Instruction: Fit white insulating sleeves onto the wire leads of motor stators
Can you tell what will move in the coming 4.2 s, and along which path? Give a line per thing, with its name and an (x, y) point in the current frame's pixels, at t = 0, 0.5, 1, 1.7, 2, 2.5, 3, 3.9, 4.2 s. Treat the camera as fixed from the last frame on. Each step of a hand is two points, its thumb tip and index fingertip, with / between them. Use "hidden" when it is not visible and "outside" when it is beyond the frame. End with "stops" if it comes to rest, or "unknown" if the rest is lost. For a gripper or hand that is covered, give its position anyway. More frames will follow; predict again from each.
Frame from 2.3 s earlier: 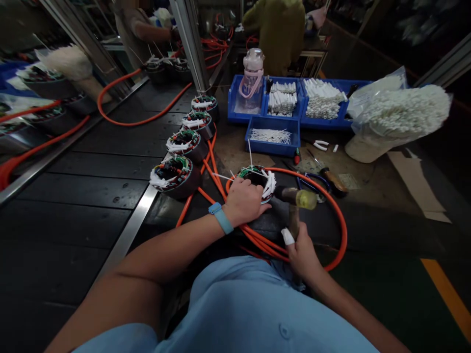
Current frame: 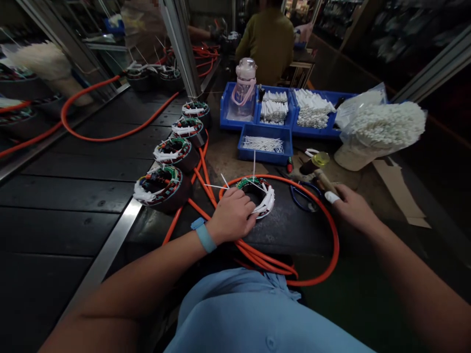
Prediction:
wooden-handled mallet: (329, 186) (343, 187) stops
white cable tie: hidden hidden (293, 213) (278, 235) (270, 234) (277, 237) (270, 234) (278, 238) (268, 222)
left hand: (258, 215)/(249, 215) (258, 214)/(249, 215) (258, 214)/(261, 201) (259, 215)/(262, 194) (257, 217)/(263, 195) (257, 215)/(263, 195) (258, 216)/(264, 196) (258, 215)/(264, 195) (259, 216)/(264, 189)
right hand: (326, 196)/(327, 192) (359, 135)/(358, 122) (311, 247)/(308, 246) (306, 276)/(304, 278) (296, 266)/(291, 267) (308, 280)/(303, 281) (298, 271)/(293, 274) (311, 283)/(305, 285) (287, 253)/(280, 254)

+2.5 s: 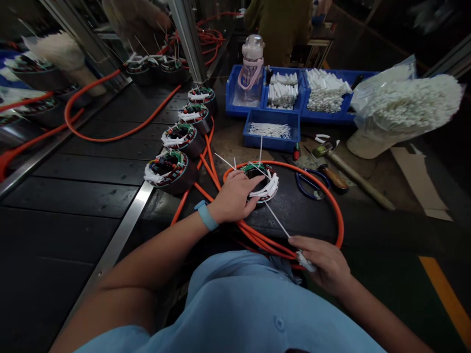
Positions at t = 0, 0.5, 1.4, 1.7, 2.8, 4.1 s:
white cable tie: (277, 219) (270, 216) (277, 220) (269, 205) (267, 198) (265, 193)
left hand: (259, 198)/(265, 179) (259, 199)/(266, 180) (259, 198)/(266, 179) (260, 199)/(266, 173) (259, 197)/(268, 191) (258, 197)/(267, 192)
right hand: (304, 259)/(299, 260) (295, 250)/(289, 252) (308, 262)/(301, 262) (286, 234)/(278, 235) (267, 208)/(277, 203) (264, 200)/(273, 197)

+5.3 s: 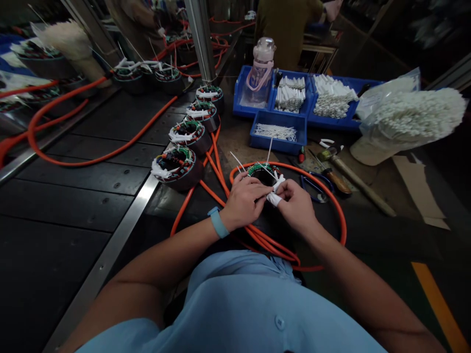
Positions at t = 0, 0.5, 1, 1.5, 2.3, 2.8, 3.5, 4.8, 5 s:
white cable tie: hidden hidden hidden hidden hidden hidden (285, 222) (266, 211) (267, 211)
left hand: (266, 197)/(276, 193) (266, 199)/(264, 199) (275, 206)/(263, 196) (270, 213)/(260, 201) (272, 212)/(271, 196) (270, 209)/(272, 195) (269, 206)/(271, 194) (271, 205)/(279, 199) (271, 205)/(278, 200)
right hand: (272, 198)/(277, 197) (270, 186)/(276, 192) (272, 194)/(274, 198) (267, 186)/(270, 193) (402, 136)/(399, 142) (364, 176)/(363, 172) (305, 264)/(303, 265) (275, 216)/(280, 210) (277, 219)/(282, 212)

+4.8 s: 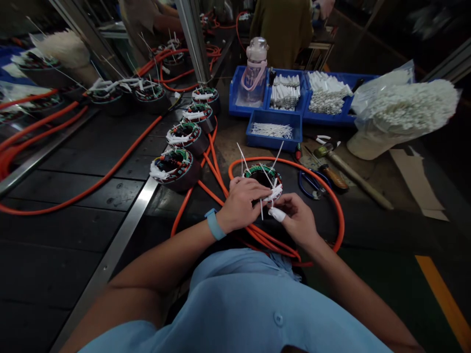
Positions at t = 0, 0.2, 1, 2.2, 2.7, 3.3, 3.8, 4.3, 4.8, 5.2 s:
white cable tie: (262, 208) (262, 208) (263, 209) (262, 209) (263, 185) (263, 185) (263, 185) (263, 185) hidden hidden
blue-handled scissors: (312, 181) (312, 181) (312, 181) (312, 181) (312, 181) (300, 182) (298, 201) (300, 204) (303, 207) (304, 196)
left hand: (267, 202)/(274, 196) (267, 201)/(274, 196) (267, 202)/(274, 196) (270, 206)/(259, 199) (256, 206)/(257, 198) (257, 208)/(257, 198) (256, 210)/(256, 200) (256, 211)/(256, 200) (273, 186)/(274, 186) (266, 173)/(267, 166)
right hand: (271, 212)/(276, 206) (273, 215)/(278, 209) (273, 214)/(278, 208) (274, 187)/(272, 192) (315, 175)/(309, 171) (306, 193)/(297, 184) (310, 211)/(304, 189) unknown

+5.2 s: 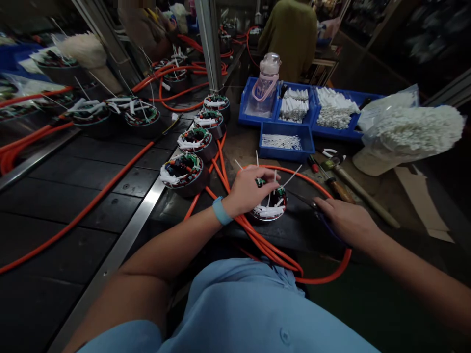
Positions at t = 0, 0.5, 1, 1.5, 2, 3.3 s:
blue-handled scissors: (316, 209) (306, 206) (286, 189) (283, 189) (310, 211) (307, 206)
bunch of white cable tie ends: (275, 176) (282, 167) (262, 160) (259, 171) (264, 186) (286, 132)
left hand: (279, 184)/(280, 177) (283, 167)/(284, 168) (262, 164)/(266, 166) (255, 179)/(261, 177) (262, 196)/(270, 189) (284, 126)/(284, 120)
right hand: (324, 211)/(312, 202) (309, 205)/(300, 196) (286, 185)/(279, 179) (287, 186)/(277, 181) (320, 209)/(304, 201) (318, 216)/(311, 199)

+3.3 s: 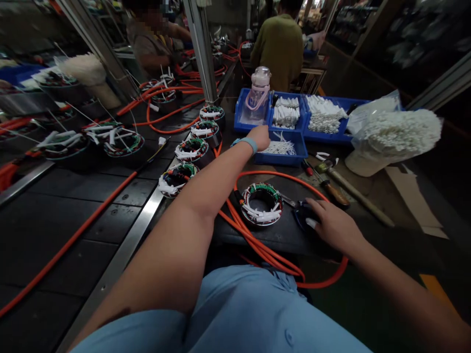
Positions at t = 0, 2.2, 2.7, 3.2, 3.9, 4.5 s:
motor stator with white sleeves: (261, 205) (267, 225) (214, 183) (238, 200) (255, 191) (259, 193)
orange power cable: (344, 265) hidden hidden (247, 268) (271, 243) (281, 243)
left hand: (276, 134)/(276, 128) (230, 189)/(256, 216) (150, 174)/(190, 162) (170, 178)/(213, 204) (222, 176)/(240, 186) (275, 205)/(271, 200)

